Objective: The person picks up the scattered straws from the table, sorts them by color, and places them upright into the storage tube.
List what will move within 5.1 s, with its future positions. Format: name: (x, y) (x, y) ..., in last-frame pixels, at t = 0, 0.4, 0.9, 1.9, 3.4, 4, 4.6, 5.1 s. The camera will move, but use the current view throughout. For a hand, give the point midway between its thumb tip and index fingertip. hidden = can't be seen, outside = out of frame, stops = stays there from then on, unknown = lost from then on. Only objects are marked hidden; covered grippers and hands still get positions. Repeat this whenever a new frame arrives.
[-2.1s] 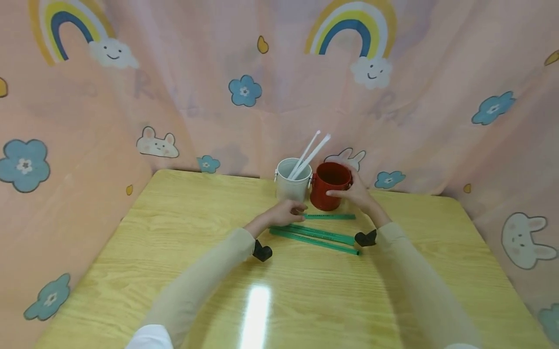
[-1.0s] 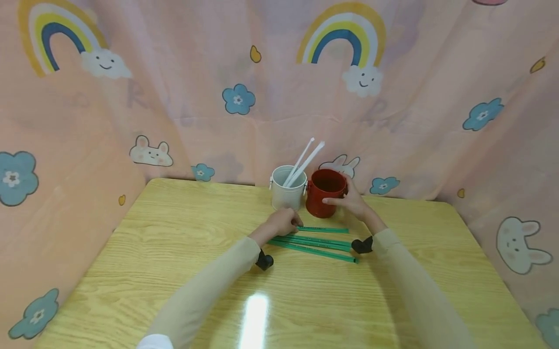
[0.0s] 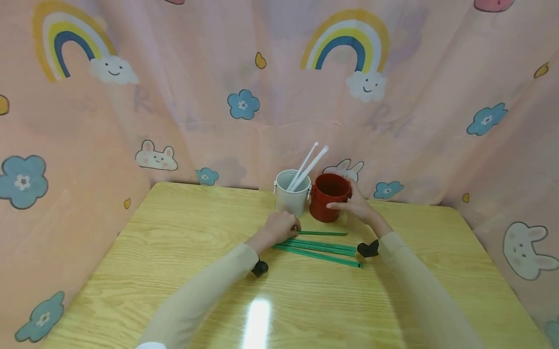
green wrapped straw: (308, 233) (307, 229) (306, 222) (313, 188) (312, 146) (325, 166) (334, 172) (329, 173)
left hand: (307, 231) (307, 230) (303, 224) (319, 192) (323, 153) (332, 171) (339, 179) (336, 175)

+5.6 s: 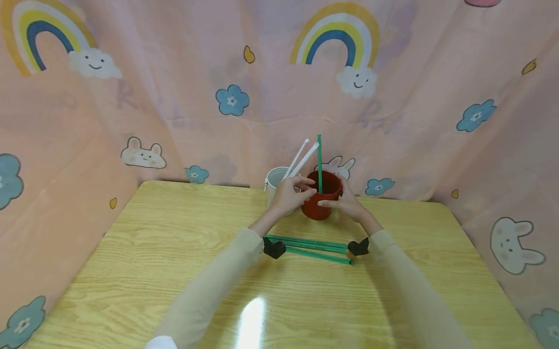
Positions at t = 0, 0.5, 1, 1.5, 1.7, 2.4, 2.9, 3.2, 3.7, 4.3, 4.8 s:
thick green wrapped straw: (306, 253) (306, 253) (306, 253) (306, 253) (306, 253) (306, 254) (304, 261) (305, 262) (300, 261) (299, 240) (306, 218)
left hand: (323, 187) (316, 209) (314, 228) (314, 243) (314, 244) (312, 250) (310, 259) (309, 260) (303, 258) (303, 242) (312, 219)

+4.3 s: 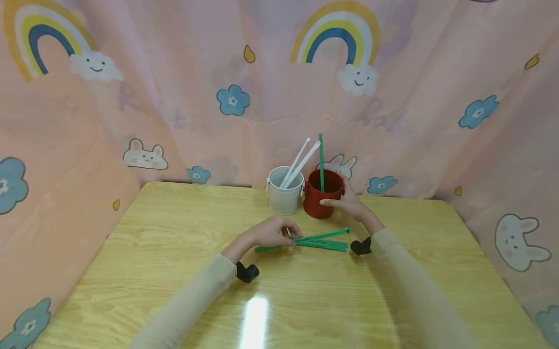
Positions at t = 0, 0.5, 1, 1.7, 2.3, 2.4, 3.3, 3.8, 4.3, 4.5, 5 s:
thick green wrapped straw: (302, 239) (308, 217) (312, 194) (322, 169) (320, 149) (320, 148) (323, 167) (320, 176) (311, 172) stops
left hand: (306, 241) (314, 218) (319, 197) (329, 174) (328, 158) (329, 157) (329, 170) (328, 172) (326, 171) (324, 173) (320, 191)

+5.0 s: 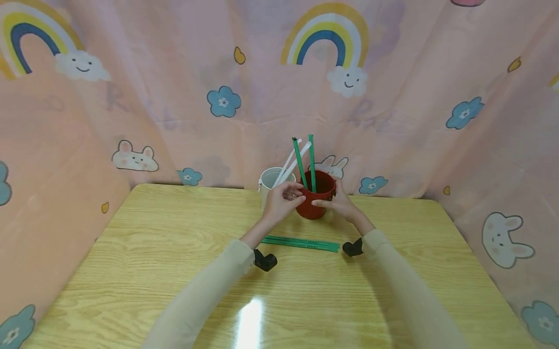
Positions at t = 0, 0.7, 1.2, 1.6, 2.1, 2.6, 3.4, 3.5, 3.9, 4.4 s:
green wrapped straw: (296, 240) (296, 240) (296, 240) (296, 241) (292, 238) (292, 237) (288, 232) (288, 232) (290, 229) (290, 208)
left hand: (311, 191) (303, 213) (302, 228) (299, 231) (294, 232) (297, 235) (294, 231) (294, 231) (293, 229) (294, 210)

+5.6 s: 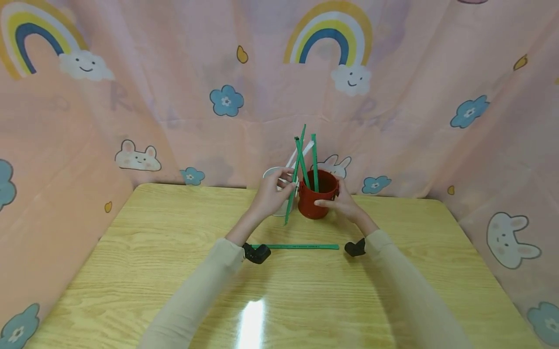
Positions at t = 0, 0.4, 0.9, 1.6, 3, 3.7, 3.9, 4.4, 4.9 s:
green wrapped straw: (295, 174) (299, 160) (302, 146) (307, 164) (302, 174) stops
left hand: (303, 177) (308, 164) (313, 152) (316, 167) (305, 196) (308, 233) (307, 238) (308, 247) (305, 248)

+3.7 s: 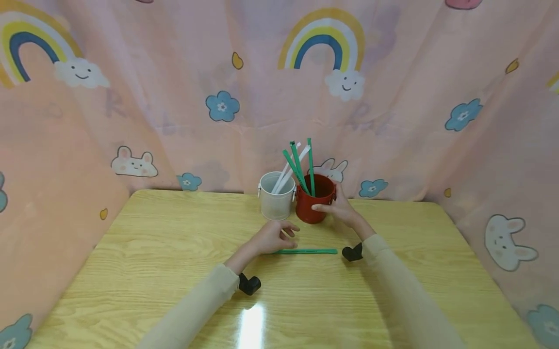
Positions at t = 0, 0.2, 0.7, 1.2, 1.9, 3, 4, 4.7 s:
green wrapped straw: (292, 252) (292, 252) (293, 253) (292, 253) (290, 245) (295, 188) (300, 156) (303, 173)
left hand: (305, 237) (304, 243) (306, 251) (302, 252) (299, 244) (303, 189) (306, 157) (311, 175)

